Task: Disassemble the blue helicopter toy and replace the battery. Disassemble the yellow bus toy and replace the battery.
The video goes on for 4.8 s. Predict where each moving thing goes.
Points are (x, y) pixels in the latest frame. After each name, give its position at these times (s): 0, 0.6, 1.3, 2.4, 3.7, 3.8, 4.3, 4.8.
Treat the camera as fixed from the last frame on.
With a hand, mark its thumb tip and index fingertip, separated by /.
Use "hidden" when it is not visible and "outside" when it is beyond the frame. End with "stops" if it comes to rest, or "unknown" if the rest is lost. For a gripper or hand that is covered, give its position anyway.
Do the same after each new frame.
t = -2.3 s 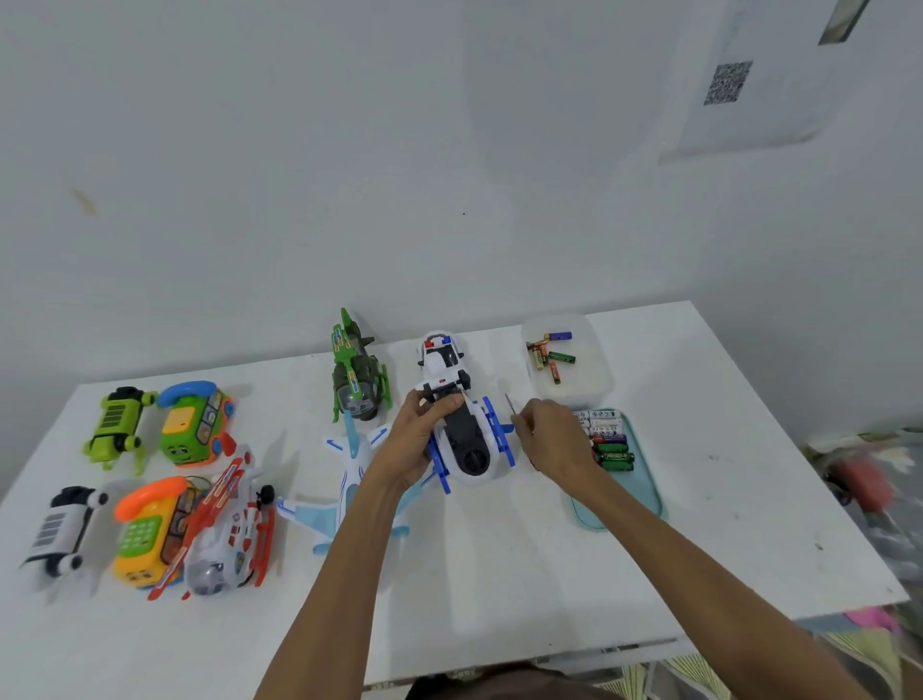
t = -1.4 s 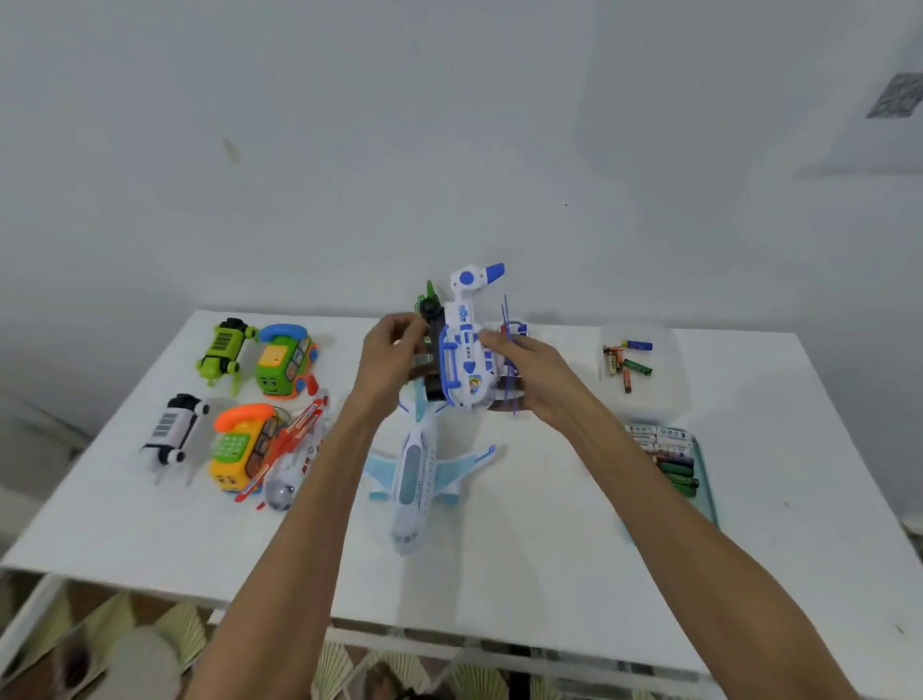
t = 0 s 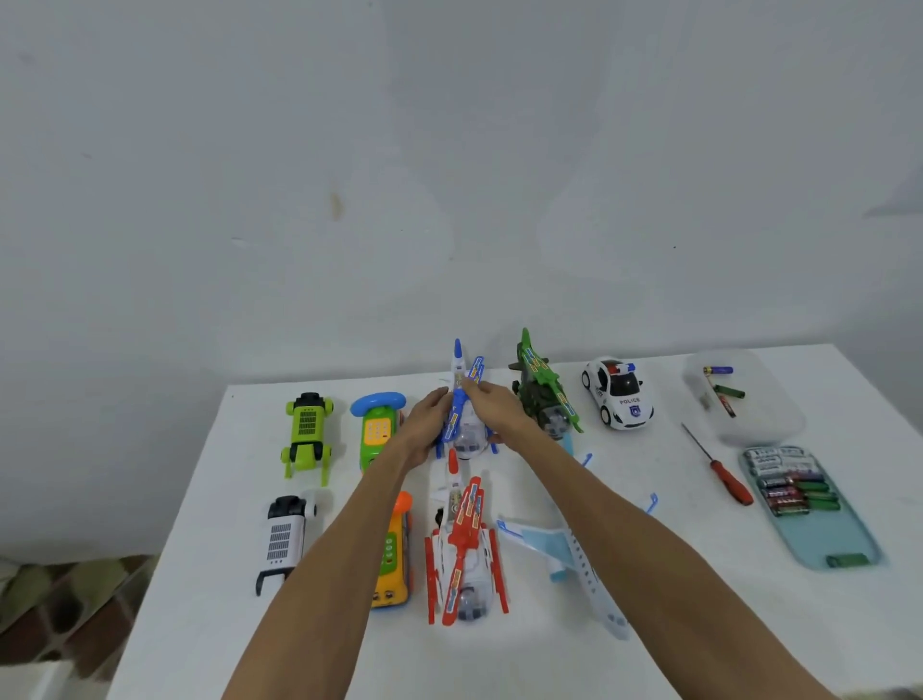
yellow bus phone toy with blue base: (392, 556) (392, 556) (377, 554) (683, 464) (681, 422) (686, 420) (704, 442) (699, 465)
red-handled screwdriver: (723, 472) (723, 472) (723, 472) (723, 472) (771, 399) (764, 389) (773, 435) (845, 444)
yellow battery cover: hidden hidden hidden hidden (704, 415) (711, 414) (726, 454) (717, 478)
left hand: (454, 394)/(452, 392) (389, 444)/(397, 428) (336, 500)/(372, 517) (689, 454)/(679, 452) (694, 429)/(669, 423) (686, 420)/(663, 409) (709, 411)/(695, 407) (706, 442)/(724, 456)
right hand: (464, 374)/(459, 393) (414, 407)/(423, 390) (363, 528)/(403, 502) (717, 455)/(683, 451) (762, 407)/(744, 389) (743, 422)/(744, 374) (754, 448)/(749, 421) (829, 440)/(820, 448)

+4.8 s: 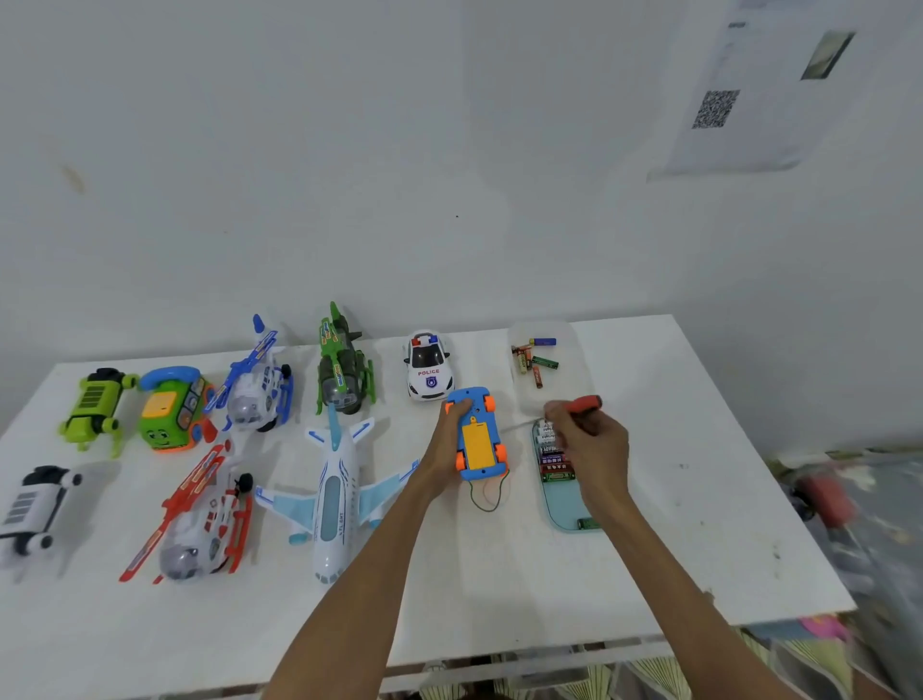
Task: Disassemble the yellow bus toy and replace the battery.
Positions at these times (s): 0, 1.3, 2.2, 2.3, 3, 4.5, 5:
red-handled screwdriver: (568, 408) (518, 360) (490, 409) (498, 390) (503, 394) (511, 400) (536, 400)
yellow battery cover: (477, 445) (478, 447) (472, 436) (471, 434) (477, 423) (493, 439) (493, 439)
left hand: (473, 410)/(487, 424) (482, 404)/(488, 412) (464, 389)/(500, 414) (465, 390)/(496, 422) (463, 394)/(493, 427) (477, 407)/(490, 419) (477, 405)/(492, 426)
right hand: (554, 404)/(550, 413) (510, 358)/(509, 380) (474, 424)/(479, 408) (482, 406)/(485, 398) (493, 409)/(499, 398) (490, 403)/(508, 414) (520, 396)/(522, 407)

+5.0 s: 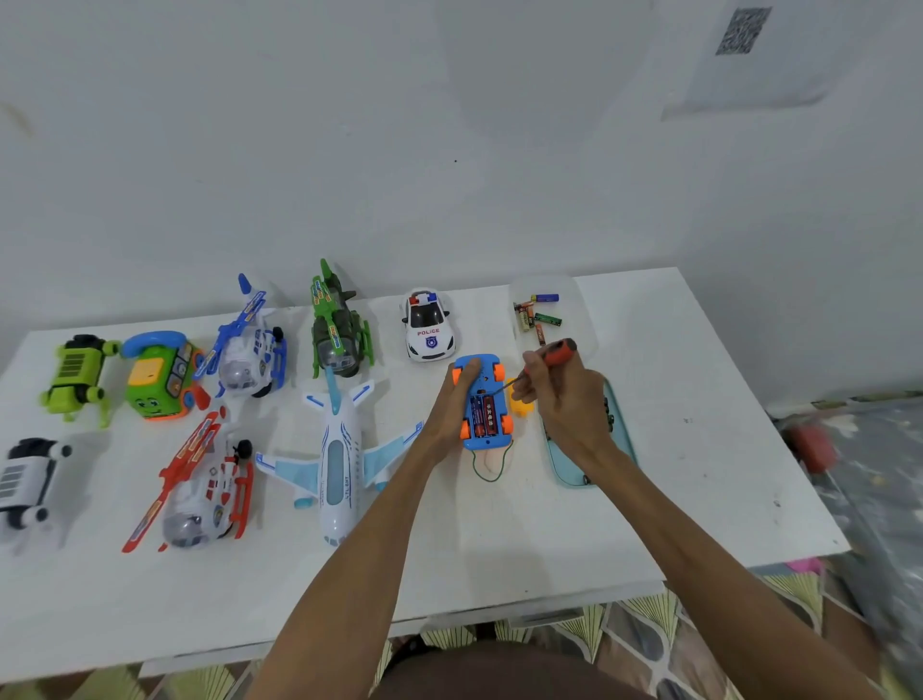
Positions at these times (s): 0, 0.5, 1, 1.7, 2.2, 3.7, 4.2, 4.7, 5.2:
red-handled screwdriver: (545, 358) (523, 363) (523, 328) (520, 374) (524, 441) (511, 424) (517, 431) (523, 438) (523, 438)
red and black battery: (489, 414) (492, 416) (492, 419) (488, 412) (486, 410) (484, 414) (484, 409) (525, 400) (571, 441)
right hand: (529, 354)/(530, 366) (504, 360)/(512, 370) (506, 328)/(516, 343) (499, 376)/(508, 388) (503, 441)/(508, 428) (518, 436)/(505, 410) (484, 409)/(485, 388) (529, 378)/(540, 379) (578, 421)/(592, 434)

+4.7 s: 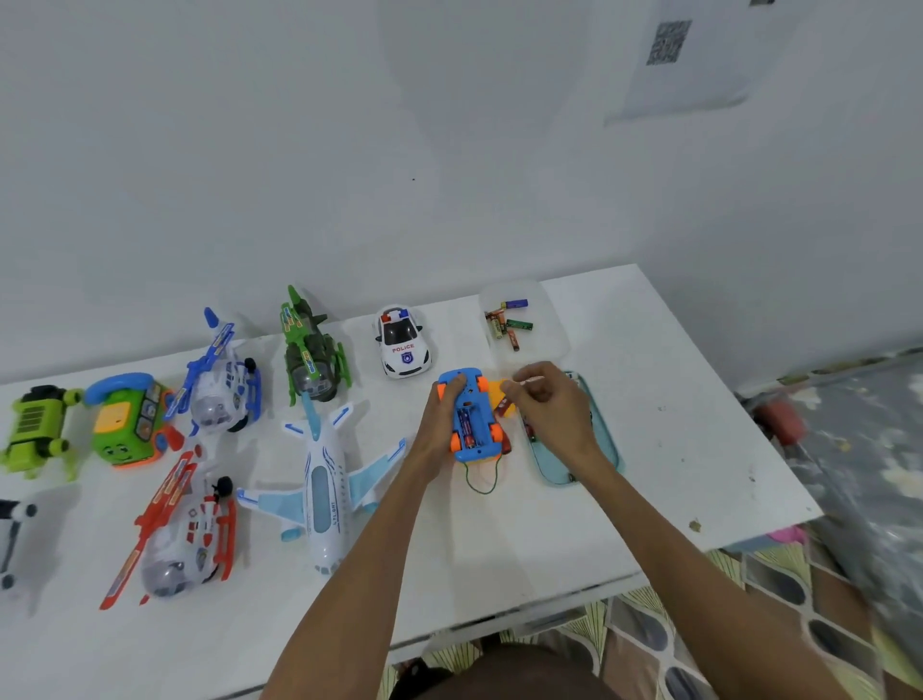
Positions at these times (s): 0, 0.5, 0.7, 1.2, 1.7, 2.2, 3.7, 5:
red and black battery: (503, 406) (552, 441) (544, 445) stops
red and black battery: (466, 429) (467, 428) (466, 429) (466, 429) (461, 430) hidden (549, 436) (547, 441)
green battery: (519, 325) (519, 325) (519, 325) (519, 325) (519, 325) (519, 325) (519, 325) (494, 341)
right hand: (505, 384)/(516, 383) (557, 421)/(572, 432) (549, 439)/(566, 436) (543, 407)/(545, 415) (464, 444)/(459, 419) (457, 431)/(456, 431) (550, 421)/(548, 424) (506, 322)/(505, 336)

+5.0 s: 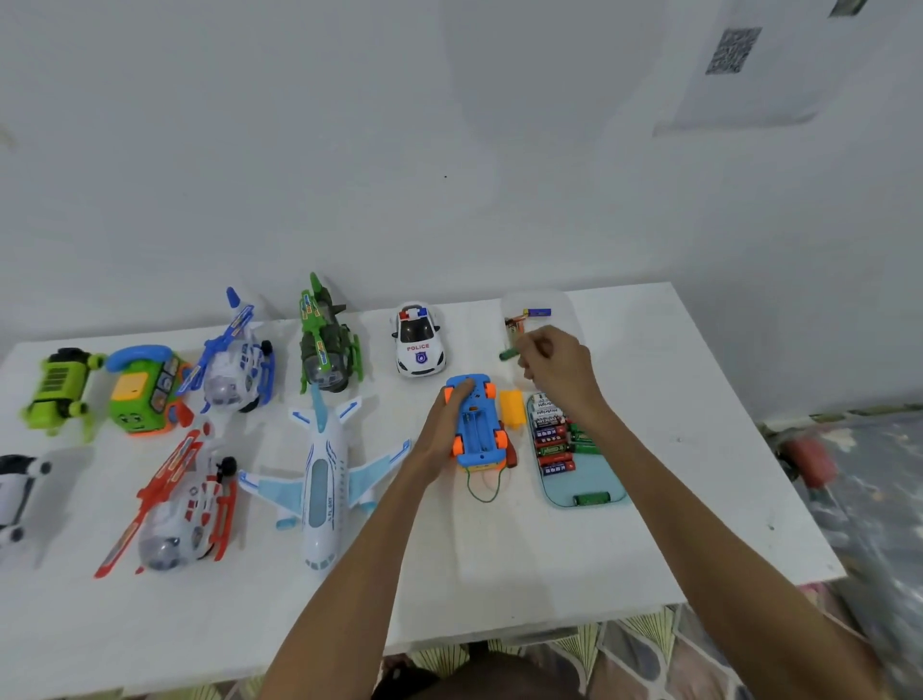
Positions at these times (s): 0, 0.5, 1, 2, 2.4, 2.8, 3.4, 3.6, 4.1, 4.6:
green battery: (511, 352) (485, 421) stops
black battery: hidden hidden hidden hidden hidden hidden hidden (518, 368) (482, 406) (472, 434)
right hand: (524, 334)/(522, 348) (485, 402)/(498, 405) (478, 428)/(482, 412) (546, 371)/(553, 366) (528, 372)/(552, 375) (524, 372)/(528, 373) (542, 329)/(530, 344) (519, 350)/(511, 361) (491, 395)/(476, 403) (463, 450)/(476, 426)

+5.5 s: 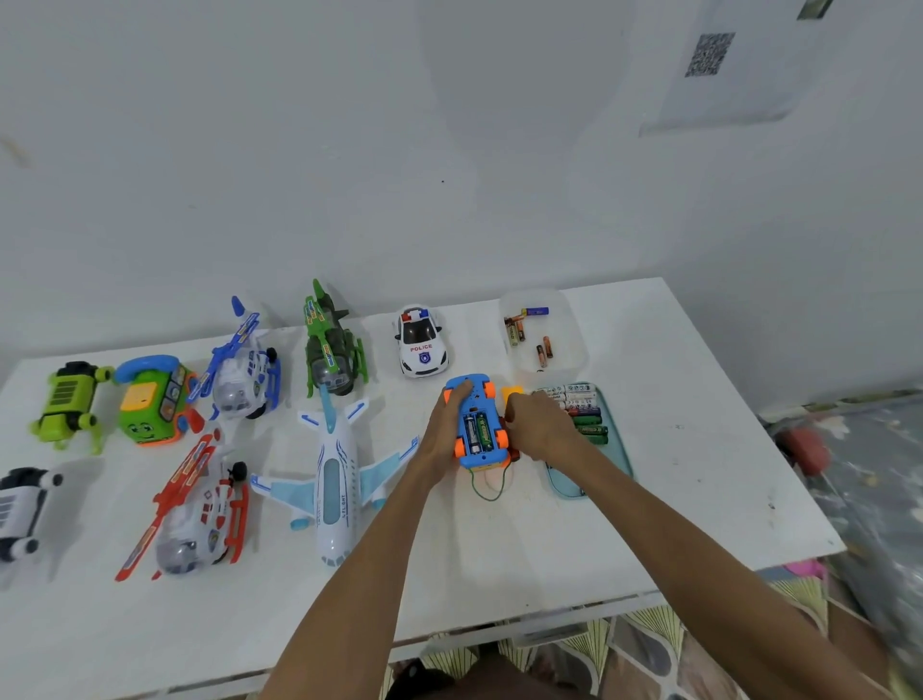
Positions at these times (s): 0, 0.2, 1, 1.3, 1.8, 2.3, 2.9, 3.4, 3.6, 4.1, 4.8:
yellow bus phone toy with blue base: (477, 421) (477, 421) (477, 420) (478, 420) (478, 421) (479, 420) (479, 420) (479, 421) (480, 421) (481, 422) (471, 381)
yellow battery cover: (512, 394) (510, 403) (510, 388) (521, 384) (503, 381) (485, 422) (484, 422) (482, 425) (482, 427) (482, 433) (475, 388)
left hand: (475, 386)/(483, 403) (474, 387)/(484, 402) (475, 387)/(484, 401) (474, 385)/(483, 400) (474, 385)/(485, 396) (472, 381)/(485, 392) (472, 380)/(485, 394) (474, 379)/(488, 391) (469, 375)/(488, 390) (471, 391)/(494, 405) (466, 367)/(470, 363)
right hand: (504, 415)/(519, 419) (526, 407)/(515, 390) (528, 378)/(517, 378) (543, 367)/(526, 376) (517, 376)/(514, 357) (489, 405)/(480, 389) (487, 405)/(480, 389) (484, 407)/(473, 394) (481, 412)/(471, 393) (483, 399)/(502, 384) (515, 356)/(507, 387)

